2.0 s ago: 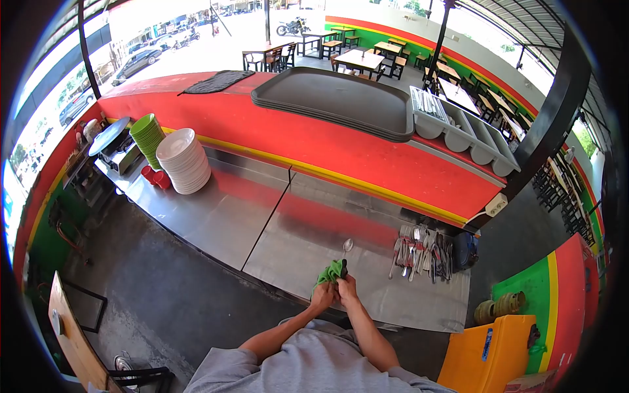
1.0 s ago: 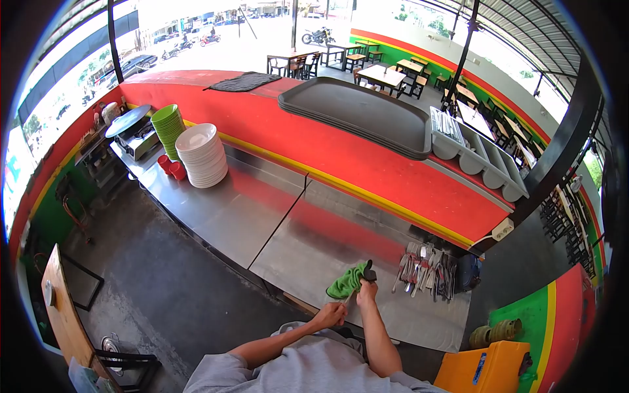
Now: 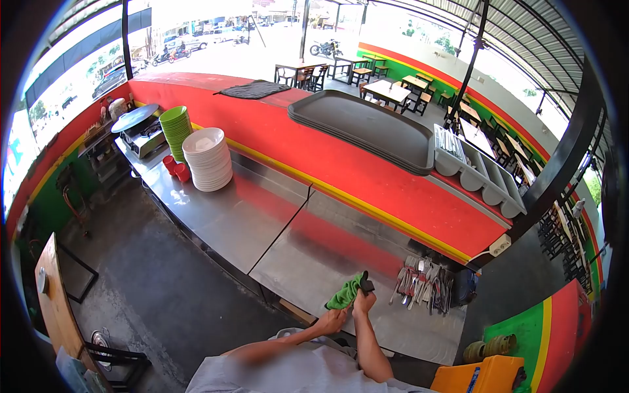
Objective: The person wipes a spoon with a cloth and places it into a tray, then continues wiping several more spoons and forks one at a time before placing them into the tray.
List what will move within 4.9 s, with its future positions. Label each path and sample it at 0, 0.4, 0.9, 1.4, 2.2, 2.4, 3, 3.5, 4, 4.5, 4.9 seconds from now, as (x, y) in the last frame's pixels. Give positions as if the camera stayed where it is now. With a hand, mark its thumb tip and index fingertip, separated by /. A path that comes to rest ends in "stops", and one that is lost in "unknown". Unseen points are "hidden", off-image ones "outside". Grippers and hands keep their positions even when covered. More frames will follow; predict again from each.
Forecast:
green cloth: (349, 291) (349, 294) (344, 293) (338, 294) (356, 297) (354, 298) (335, 296) (339, 290) (335, 288) (344, 297) (335, 313)
metal spoon: (341, 308) (341, 309) (341, 310) (352, 280) hidden hidden (341, 281) (348, 276) (341, 272) (339, 278) (321, 289)
left hand: (345, 311)/(341, 322) (343, 313)/(339, 325) (340, 314)/(338, 317) (342, 301)/(339, 314) (349, 311)/(343, 323) (350, 313)/(345, 325) (340, 305)/(341, 318) (334, 298)/(338, 310) (334, 300)/(338, 309) (332, 284)/(338, 286) (322, 288)/(331, 293)
right hand: (359, 289)/(360, 286) (361, 288)/(364, 286) (356, 287)/(352, 285) (347, 293)/(342, 293) (366, 294)/(367, 290) (365, 294)/(366, 288) (341, 295)/(338, 297) (344, 289)/(338, 287) (335, 291)/(332, 289) (346, 300)/(343, 291) (338, 316)/(336, 311)

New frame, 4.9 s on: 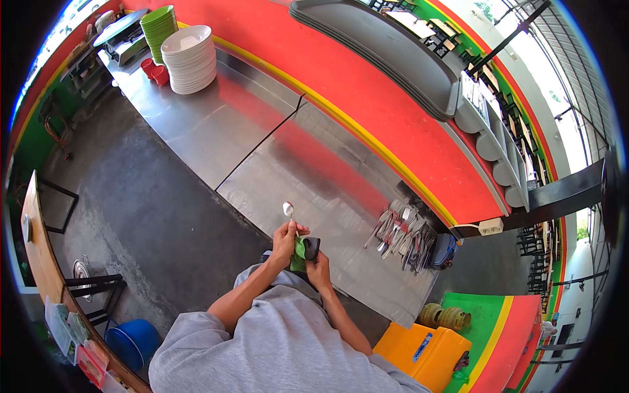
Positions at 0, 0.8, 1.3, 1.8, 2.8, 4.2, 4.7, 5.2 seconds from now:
green cloth: (304, 253) (323, 233) (319, 221) (344, 225) (327, 200) (376, 219) (440, 250) (433, 265)
metal spoon: (292, 222) hidden hidden (313, 226) hidden (348, 225) (397, 240) (438, 253)
left hand: (293, 220)/(302, 228) (311, 242)/(310, 251) (306, 238)/(304, 245) (307, 231)/(306, 243) (310, 220)/(311, 220) (342, 231)/(339, 244) (402, 263)/(398, 268) (437, 257)/(432, 266)
right hand: (306, 257)/(305, 250) (324, 237)/(324, 232) (333, 215)/(318, 223) (353, 223)/(343, 219) (327, 199)/(321, 201) (393, 222)/(380, 210) (445, 242)/(430, 245) (443, 261)/(431, 257)

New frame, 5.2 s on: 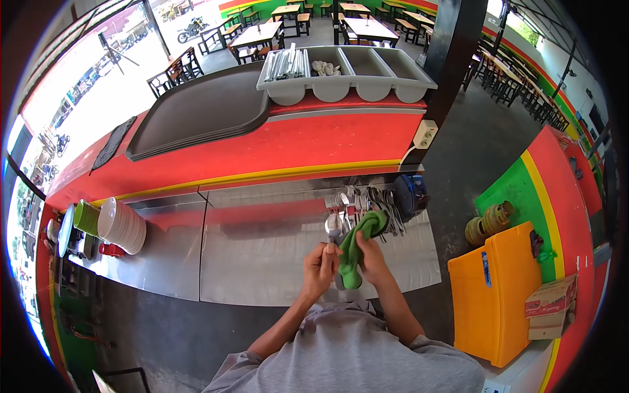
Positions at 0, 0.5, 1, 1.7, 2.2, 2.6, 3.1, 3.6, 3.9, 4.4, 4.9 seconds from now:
green cloth: (358, 244) (363, 240) (382, 147) (357, 60) (346, 63) (354, 66) (377, 255) (370, 257) (364, 262) (369, 266) (341, 273)
metal spoon: (332, 240) (350, 197) (349, 113) (327, 64) hidden hidden hidden hidden hidden hidden hidden
metal fork: (328, 236) (328, 236) (328, 236) (328, 236) (328, 236) (328, 236) (328, 236) (325, 240) (322, 247) (321, 248) (324, 258)
left hand: (330, 247)/(339, 254) (350, 200)/(353, 201) (357, 103)/(335, 85) (335, 55)/(326, 61) (323, 57)/(316, 61) (336, 71)/(335, 70) (331, 246)/(326, 245) (329, 254)/(323, 258) (324, 263)/(320, 266) (323, 265)/(317, 268) (324, 270)/(324, 273)
right hand: (364, 232)/(351, 238) (358, 239)/(355, 235) (372, 152)/(373, 144) (342, 61)/(352, 60) (340, 65)/(347, 60) (348, 77)/(350, 72) (371, 255)/(372, 258) (368, 254)/(372, 262) (362, 262)/(369, 268) (370, 265)/(372, 272) (341, 272)/(343, 275)

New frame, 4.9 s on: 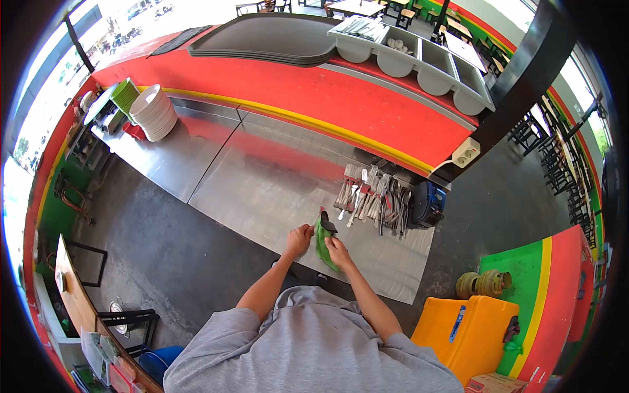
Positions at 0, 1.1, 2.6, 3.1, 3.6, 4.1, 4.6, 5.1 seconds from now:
green cloth: (325, 239) (315, 232) (296, 228) (267, 234) (277, 225) (294, 196) (257, 227) (254, 247)
metal fork: (317, 218) hidden hidden hidden hidden (251, 237) (247, 225) (254, 220)
left hand: (311, 227)/(310, 231) (300, 242)/(299, 246) (282, 255)/(284, 257) (269, 250)/(274, 256) (265, 253)/(268, 257) (256, 252)/(260, 259) (253, 238)/(260, 248) (260, 253)/(261, 242)
right hand: (325, 238)/(326, 242) (322, 220)/(318, 222) (300, 220)/(299, 219) (270, 237)/(268, 240) (279, 215)/(277, 218) (298, 179)/(296, 184) (271, 222)/(258, 226) (263, 236)/(260, 233)

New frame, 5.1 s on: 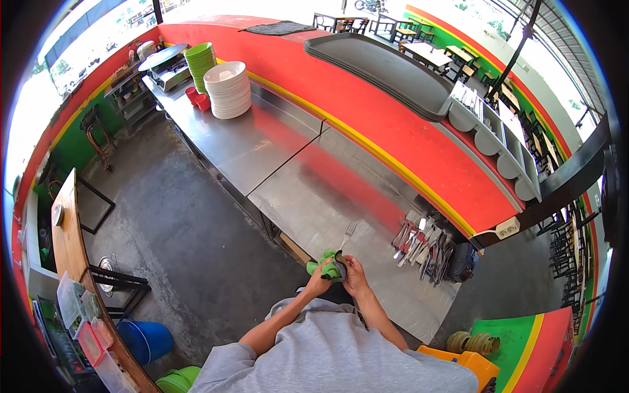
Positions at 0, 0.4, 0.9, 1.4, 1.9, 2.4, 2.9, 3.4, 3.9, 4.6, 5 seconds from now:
green cloth: (328, 266) (330, 262) (341, 256) (350, 255) (360, 246) (346, 257) (343, 262) (367, 259) (384, 251) (404, 243) (405, 242)
metal fork: (344, 242) hidden hidden hidden (349, 274) (335, 264) (363, 249) (376, 258) (389, 267) (394, 266) (389, 248)
left hand: (334, 273)/(340, 264) (336, 276)/(338, 277) (342, 277)/(342, 280) (344, 282)/(344, 284) (343, 278)/(342, 288) (333, 270)/(335, 279) (346, 275)/(344, 277) (370, 274)/(366, 281) (383, 272)/(379, 279) (388, 270)/(382, 281) (376, 261)/(377, 274)
right hand: (341, 258)/(337, 254) (340, 262)/(334, 261) (355, 254)/(348, 255) (362, 255)/(359, 254) (374, 240)/(371, 238) (370, 252)/(356, 247) (353, 260)/(351, 257) (380, 259)/(375, 254) (396, 251)/(395, 248) (413, 241)/(412, 238) (419, 244)/(414, 237)

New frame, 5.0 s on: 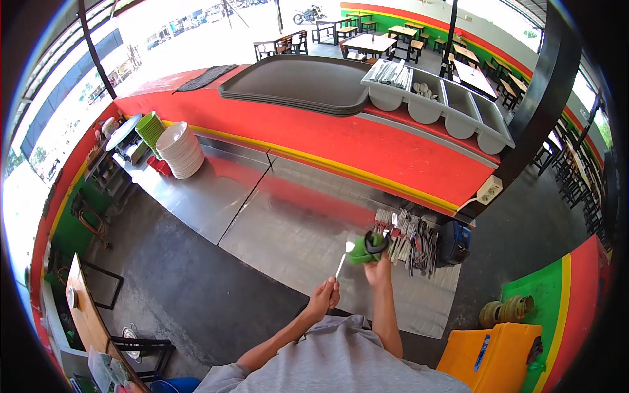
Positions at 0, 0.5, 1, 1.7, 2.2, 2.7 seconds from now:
green cloth: (369, 248) (328, 268) (327, 266) (357, 259) (370, 255) (376, 254)
metal fork: (342, 261) (346, 245) (341, 236) (354, 278) (362, 280) (361, 280)
left hand: (332, 278)/(336, 291) (332, 278)/(338, 288) (332, 281)/(336, 278) (350, 283)/(351, 291) (353, 291)/(353, 294) (347, 293)/(349, 295)
right hand: (385, 245)/(377, 240) (341, 258)/(333, 258) (334, 263)/(330, 263) (369, 255)/(369, 250) (386, 251)/(382, 249) (392, 249)/(385, 247)

